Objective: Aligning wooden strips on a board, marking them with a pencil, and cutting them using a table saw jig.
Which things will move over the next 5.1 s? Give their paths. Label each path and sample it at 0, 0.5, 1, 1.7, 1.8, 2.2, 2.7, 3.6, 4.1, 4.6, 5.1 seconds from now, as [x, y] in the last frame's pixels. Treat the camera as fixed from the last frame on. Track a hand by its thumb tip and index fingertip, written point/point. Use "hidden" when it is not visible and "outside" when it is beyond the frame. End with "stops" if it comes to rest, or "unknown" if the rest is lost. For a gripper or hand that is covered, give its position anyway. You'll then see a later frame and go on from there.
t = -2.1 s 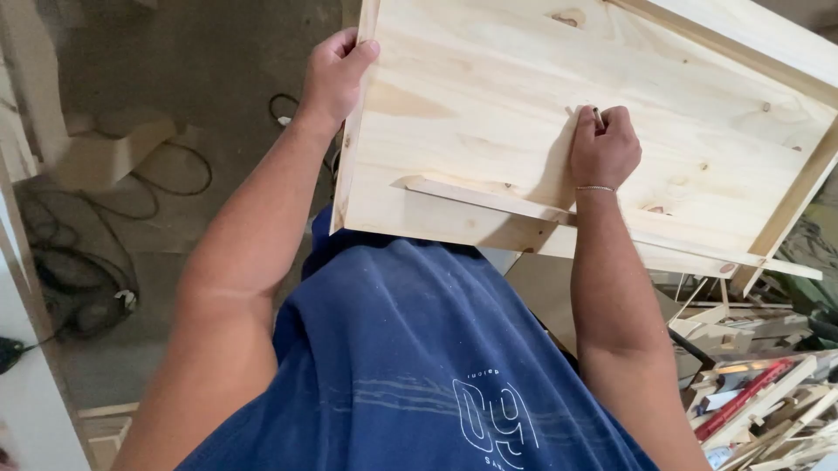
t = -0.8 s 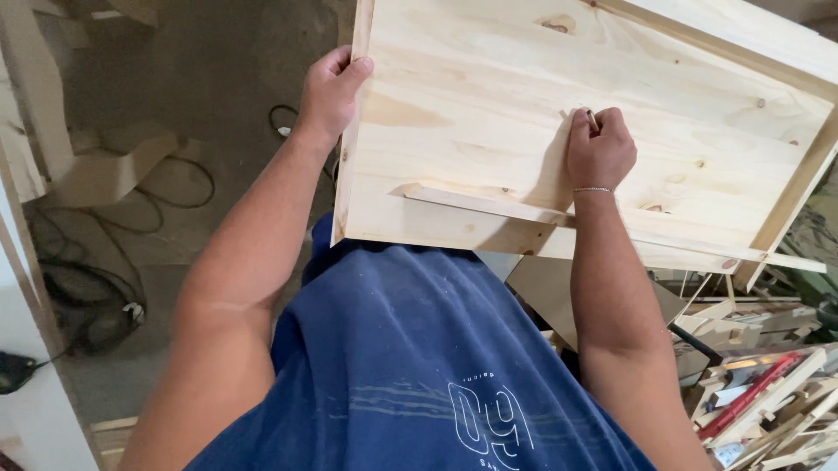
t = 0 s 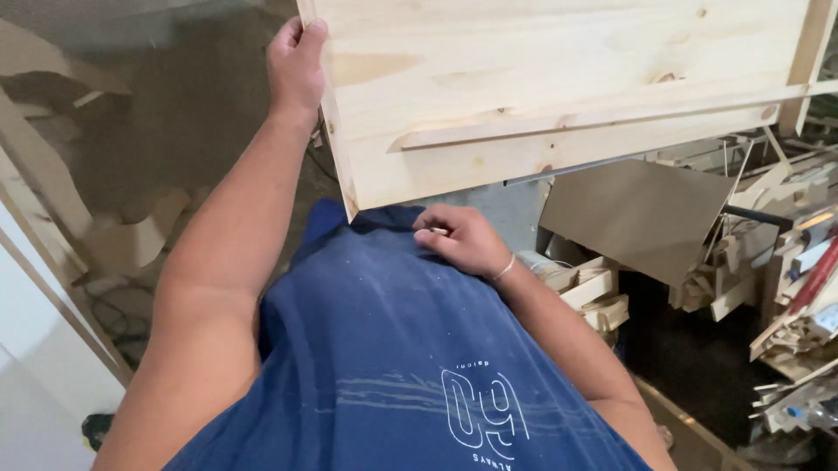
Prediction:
mitered pine strip: [322, 85] [320, 93] [302, 11] [295, 1] [295, 2] [297, 10] [296, 8] [294, 18] [292, 3] outside outside
red pencil with bare wood end: [439, 232] [378, 215] [371, 205] [364, 221] [366, 226] [363, 228] hidden hidden [361, 219] [362, 226] [359, 210]
left hand: [320, 25]/[325, 33] [315, 20]/[323, 18] [322, 22]/[317, 28] outside outside outside outside outside outside outside outside
right hand: [419, 234]/[417, 233] [361, 216]/[361, 230] [344, 193]/[345, 217] [346, 203]/[346, 224] [346, 203]/[357, 222] [354, 211]/[336, 216] [356, 209]/[344, 211] [352, 218]/[351, 223] [349, 208]/[345, 216] [347, 206]/[354, 206] [339, 190]/[346, 191]

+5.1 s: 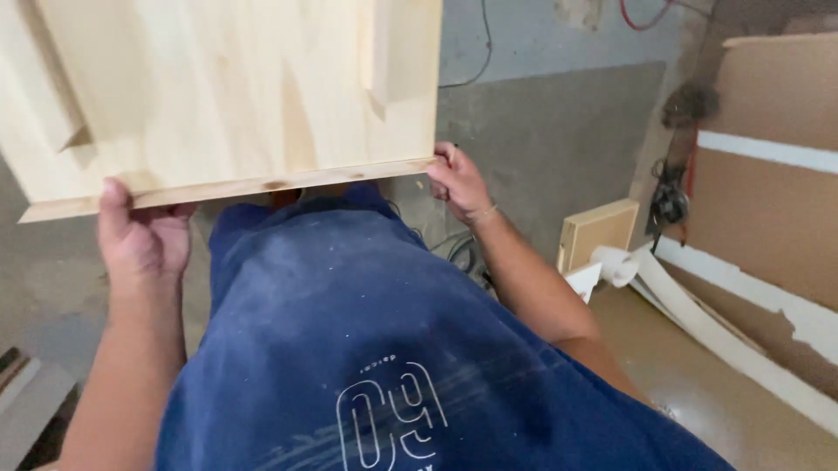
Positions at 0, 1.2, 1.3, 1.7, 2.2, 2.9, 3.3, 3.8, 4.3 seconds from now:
mitered pine strip: [242, 187] [257, 185] [258, 183] [270, 177] [273, 169] [273, 170] [276, 166] [272, 167] [265, 171]
left hand: [114, 183]/[135, 154] [111, 182]/[134, 162] [122, 181]/[141, 165] [244, 171]/[246, 165] [248, 164]/[254, 158] [246, 167]/[254, 161] [255, 166]/[260, 160] [250, 170]/[257, 162] [244, 166]/[247, 161]
right hand: [428, 166]/[425, 154] [418, 156]/[413, 146] [423, 157]/[418, 147] [433, 151]/[429, 147] [442, 146]/[445, 155] [432, 148]/[428, 148] [440, 146]/[438, 144] [433, 150]/[428, 148] [441, 147]/[436, 141]

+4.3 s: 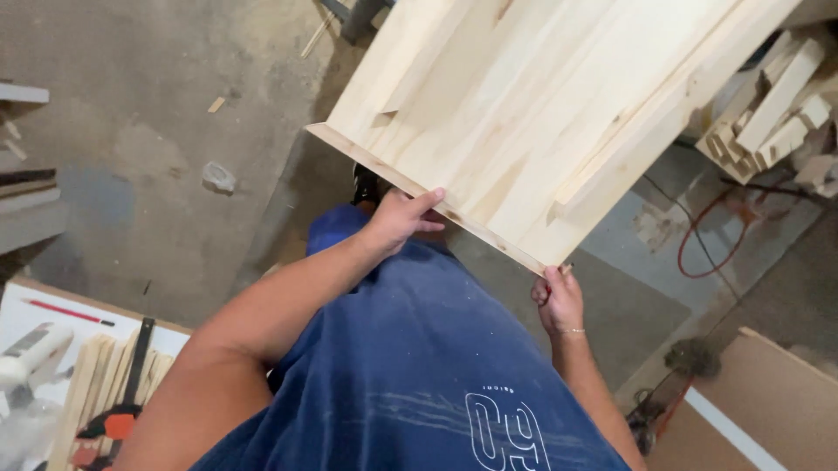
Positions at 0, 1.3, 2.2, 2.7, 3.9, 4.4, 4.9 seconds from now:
mitered pine strip: [426, 196] [424, 193] [467, 210] [468, 212] [423, 198] stops
red pencil with bare wood end: [566, 270] [592, 284] [563, 276] [565, 277] [587, 275] [591, 270] [600, 271]
left hand: [445, 190]/[429, 183] [412, 171]/[411, 174] [422, 173]/[420, 180] [428, 176]/[424, 181] [423, 175]/[414, 181] [427, 176]/[418, 178] [430, 175]/[418, 171]
right hand: [552, 267]/[548, 259] [589, 277]/[581, 276] [548, 275]/[558, 265] [556, 273]/[557, 266] [581, 271]/[580, 264] [585, 266]/[579, 265] [598, 266]/[587, 262]

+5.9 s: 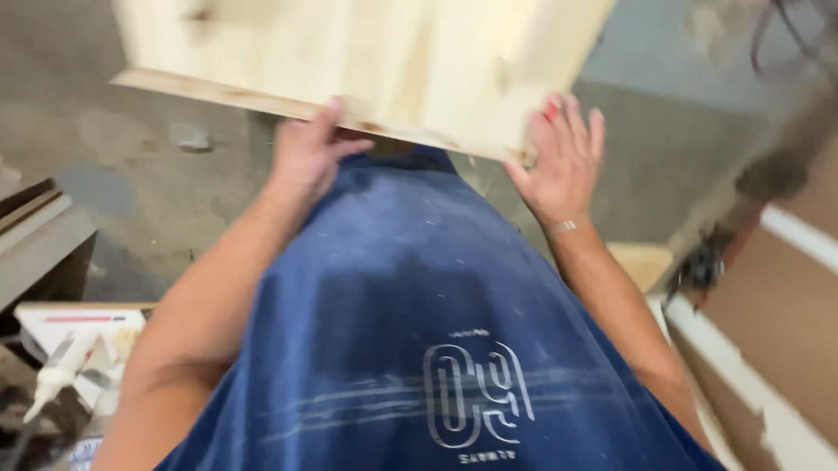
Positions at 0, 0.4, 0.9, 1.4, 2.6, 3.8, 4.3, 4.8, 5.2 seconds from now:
mitered pine strip: [318, 113] [347, 112] [368, 109] [365, 108] [353, 111] [375, 118] [374, 116] [369, 115] [366, 115]
red pencil with bare wood end: [547, 118] [548, 139] [552, 141] [554, 137] [552, 132] [544, 123] stops
left hand: [336, 105]/[336, 103] [363, 106]/[355, 96] [360, 115]/[365, 105] [361, 113]/[366, 108] [353, 104]/[347, 93] [344, 92]/[342, 85] [316, 89]/[321, 97] [299, 91]/[295, 77] [306, 89]/[297, 69]
right hand: [496, 155]/[532, 117] [511, 159]/[544, 121] [512, 165]/[544, 125] [518, 165]/[547, 125] [519, 158]/[545, 123] [503, 178]/[543, 113] stops

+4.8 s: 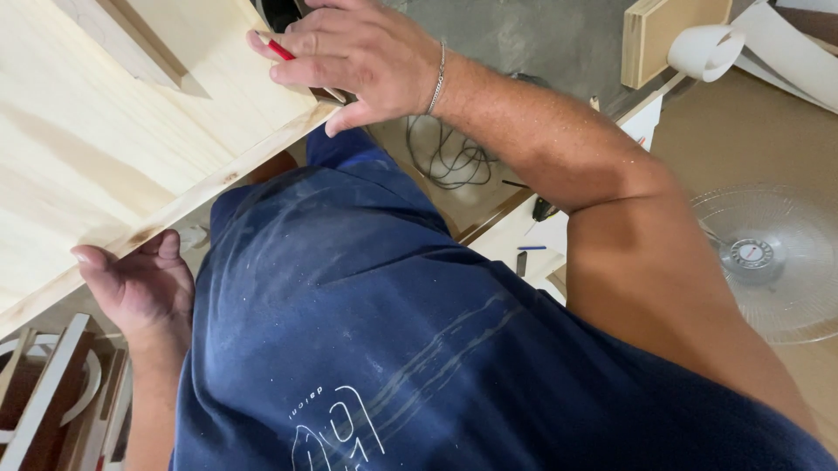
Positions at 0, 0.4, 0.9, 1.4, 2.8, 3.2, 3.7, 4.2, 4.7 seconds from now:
mitered pine strip: [136, 235] [135, 237] [137, 234] [141, 235] [145, 233] [146, 232] [144, 231] [144, 232] [103, 271]
red pencil with bare wood end: [301, 67] [301, 67] [300, 66] [352, 54] [340, 61] [339, 64] [340, 62] [344, 53] [320, 115]
left hand: [81, 257]/[92, 227] [79, 254]/[88, 216] [79, 253]/[94, 221] [83, 252]/[104, 220] [86, 252]/[103, 219] [87, 249]/[111, 219] [85, 248]/[105, 218] [86, 247]/[113, 216] [42, 297]/[77, 269]
right hand: [335, 149]/[277, 73] [340, 147]/[271, 72] [334, 159]/[272, 71] [323, 69]/[312, 55] [323, 70]/[330, 77] [322, 72]/[329, 79] [321, 70]/[329, 78] [325, 59]/[331, 71] [303, 166]/[297, 128]

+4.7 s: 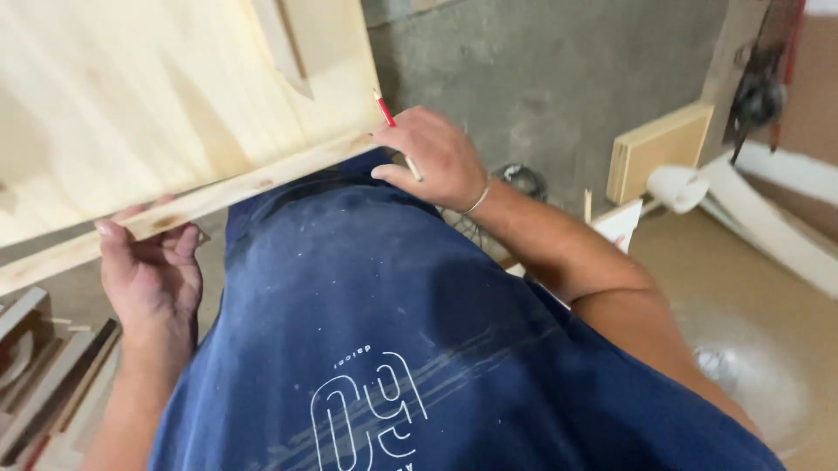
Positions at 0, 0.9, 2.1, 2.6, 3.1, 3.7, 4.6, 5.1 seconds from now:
mitered pine strip: [160, 220] [111, 205] [127, 191] [127, 194] [128, 193] [130, 194] [113, 202] [108, 204]
red pencil with bare wood end: [397, 135] [384, 89] [371, 72] [371, 73] [370, 69] [370, 67] [336, 59] [334, 60]
left hand: [105, 225]/[138, 212] [216, 193]/[196, 208] [286, 104]/[274, 82] [288, 104]/[276, 82] [280, 103]/[274, 82] [279, 102]/[275, 85] [274, 124]/[268, 104] [267, 124]/[266, 102]
right hand: [372, 168]/[376, 139] [368, 96]/[367, 91] [346, 73]/[349, 80] [346, 76]/[348, 83] [345, 73]/[347, 78] [346, 69]/[348, 76] [320, 85]/[321, 90] [318, 85]/[320, 93]

